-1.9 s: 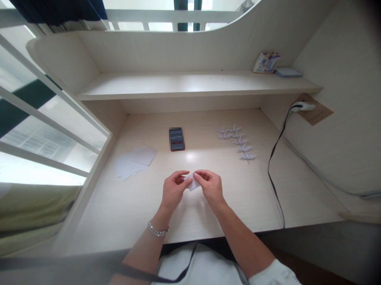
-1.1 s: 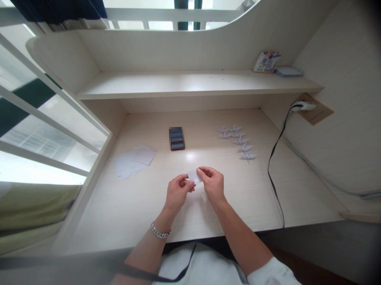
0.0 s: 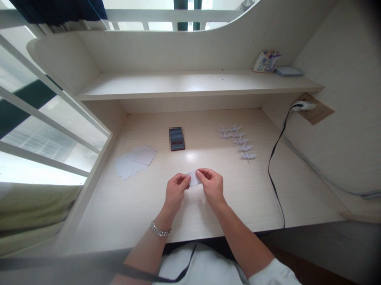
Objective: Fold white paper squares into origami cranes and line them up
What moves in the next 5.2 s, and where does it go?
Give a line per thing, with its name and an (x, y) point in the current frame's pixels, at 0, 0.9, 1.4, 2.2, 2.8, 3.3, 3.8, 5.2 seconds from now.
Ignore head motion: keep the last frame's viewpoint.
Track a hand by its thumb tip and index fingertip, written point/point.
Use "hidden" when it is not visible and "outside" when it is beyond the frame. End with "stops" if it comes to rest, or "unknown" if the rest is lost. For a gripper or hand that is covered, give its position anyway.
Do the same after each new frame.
left hand: (191, 178)/(190, 181) (194, 180)/(193, 182) (189, 175)/(188, 176) (189, 175)/(189, 176) (190, 176)/(190, 178) (191, 174)/(191, 175) (187, 171)/(189, 176) (190, 177)/(189, 173)
right hand: (198, 172)/(197, 170) (195, 176)/(194, 173) (191, 179)/(193, 183) (197, 173)/(197, 178) (197, 173)/(195, 182) (198, 171)/(195, 173) (197, 172)/(195, 178) (195, 177)/(194, 183)

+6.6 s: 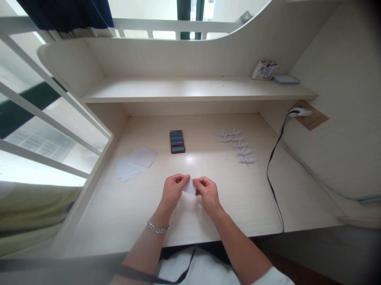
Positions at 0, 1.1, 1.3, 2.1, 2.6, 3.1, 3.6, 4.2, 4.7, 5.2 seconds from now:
partly folded white origami paper: (190, 187) (192, 177) (190, 179) (190, 185) (191, 185) (191, 188) stops
left hand: (190, 177)/(190, 181) (183, 178)/(178, 174) (184, 177)/(184, 173) (188, 176)/(188, 177) (191, 179)/(190, 179) (192, 183)/(191, 181) (192, 184)/(192, 181) (190, 184)/(192, 183) (191, 186)/(191, 185) (190, 183)/(192, 180)

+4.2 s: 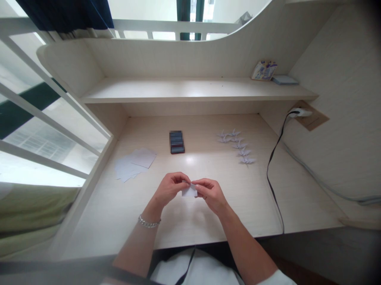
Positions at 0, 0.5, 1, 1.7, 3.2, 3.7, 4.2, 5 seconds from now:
left hand: (190, 185)/(191, 184) (190, 187)/(190, 185) (189, 183)/(191, 181) (189, 182)/(191, 179) (190, 184)/(188, 178) stops

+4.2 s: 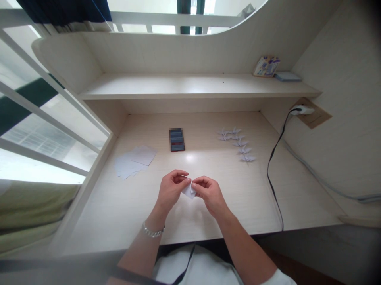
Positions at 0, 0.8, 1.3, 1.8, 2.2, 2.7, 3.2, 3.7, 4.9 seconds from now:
left hand: (191, 180)/(188, 175) (191, 180)/(188, 175) (191, 182)/(187, 175) (190, 181)/(186, 175) (190, 180)/(185, 174) (189, 180)/(184, 173) (188, 178)/(183, 172) (187, 177)/(181, 170) (185, 175)/(178, 169)
right hand: (194, 184)/(193, 184) (192, 185)/(195, 184) (192, 185)/(194, 185) (190, 185)/(190, 188) (190, 185)/(190, 189) (190, 185)/(191, 192) (190, 186)/(191, 192) (191, 185)/(190, 190) (194, 184)/(191, 188)

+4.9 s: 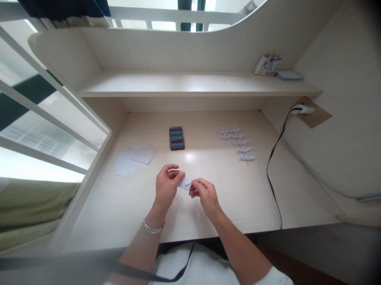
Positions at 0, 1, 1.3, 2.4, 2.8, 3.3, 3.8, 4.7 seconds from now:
partly folded white origami paper: (185, 183) (185, 184) (185, 183) (187, 189) (189, 191) (188, 187) (178, 180) (189, 184)
left hand: (185, 173)/(178, 168) (186, 174)/(179, 169) (186, 174)/(179, 168) (191, 180)/(186, 173) (192, 182)/(187, 175) (191, 178)/(182, 170) (181, 172)/(172, 167) (189, 179)/(187, 174)
right hand: (194, 183)/(190, 187) (192, 186)/(191, 189) (194, 184)/(191, 187) (191, 185)/(191, 191) (193, 186)/(192, 190) (197, 190)/(197, 192) (199, 190)/(198, 193) (196, 182)/(195, 186)

